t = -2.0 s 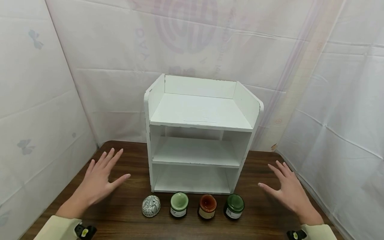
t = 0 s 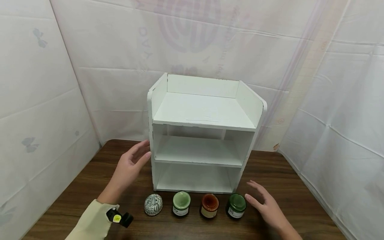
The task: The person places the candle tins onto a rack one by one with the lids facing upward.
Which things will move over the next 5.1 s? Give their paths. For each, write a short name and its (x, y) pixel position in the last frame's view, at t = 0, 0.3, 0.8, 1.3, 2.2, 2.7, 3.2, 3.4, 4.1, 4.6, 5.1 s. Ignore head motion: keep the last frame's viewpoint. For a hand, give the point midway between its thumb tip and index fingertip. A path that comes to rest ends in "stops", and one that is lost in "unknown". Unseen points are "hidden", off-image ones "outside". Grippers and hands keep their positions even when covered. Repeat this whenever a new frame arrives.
dark green glass candle jar with black lid and white label: (236, 207) (236, 207) (236, 207) (236, 207) (237, 206) (237, 206) (236, 206) (237, 205) (237, 202) (235, 201) (235, 199)
right hand: (242, 189) (240, 191) (237, 196) (234, 199) (230, 203) (230, 204) (230, 205) (230, 204) (230, 201) (231, 200) (232, 198)

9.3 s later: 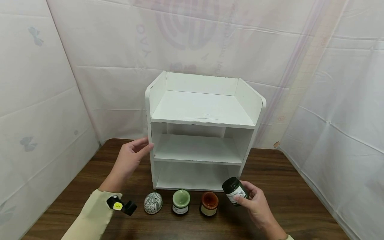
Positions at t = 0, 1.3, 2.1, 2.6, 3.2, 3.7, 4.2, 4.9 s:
dark green glass candle jar with black lid and white label: (235, 191) (232, 190) (230, 189) (229, 188) (224, 190) (219, 188) (215, 183) (212, 180)
right hand: (230, 191) (227, 189) (225, 189) (224, 189) (220, 190) (215, 188) (210, 184) (207, 180)

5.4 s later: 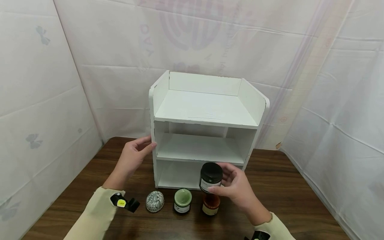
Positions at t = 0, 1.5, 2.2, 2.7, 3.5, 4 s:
dark green glass candle jar with black lid and white label: (211, 177) (200, 169) (197, 162) (192, 158) (189, 145) (188, 138)
right hand: (206, 177) (194, 169) (192, 162) (186, 157) (183, 145) (182, 138)

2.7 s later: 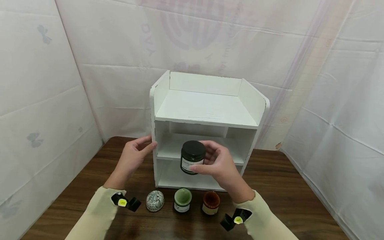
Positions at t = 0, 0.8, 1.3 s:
dark green glass candle jar with black lid and white label: (193, 157) (189, 145) (188, 138)
right hand: (187, 157) (183, 145) (182, 138)

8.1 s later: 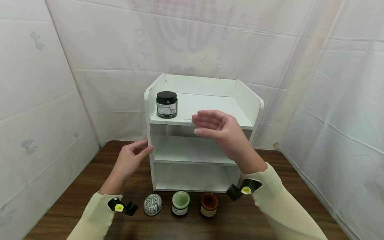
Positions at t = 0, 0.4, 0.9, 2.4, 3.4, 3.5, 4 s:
right hand: (192, 123) (195, 142) (199, 161) (205, 193) (203, 200) (203, 201) (202, 204)

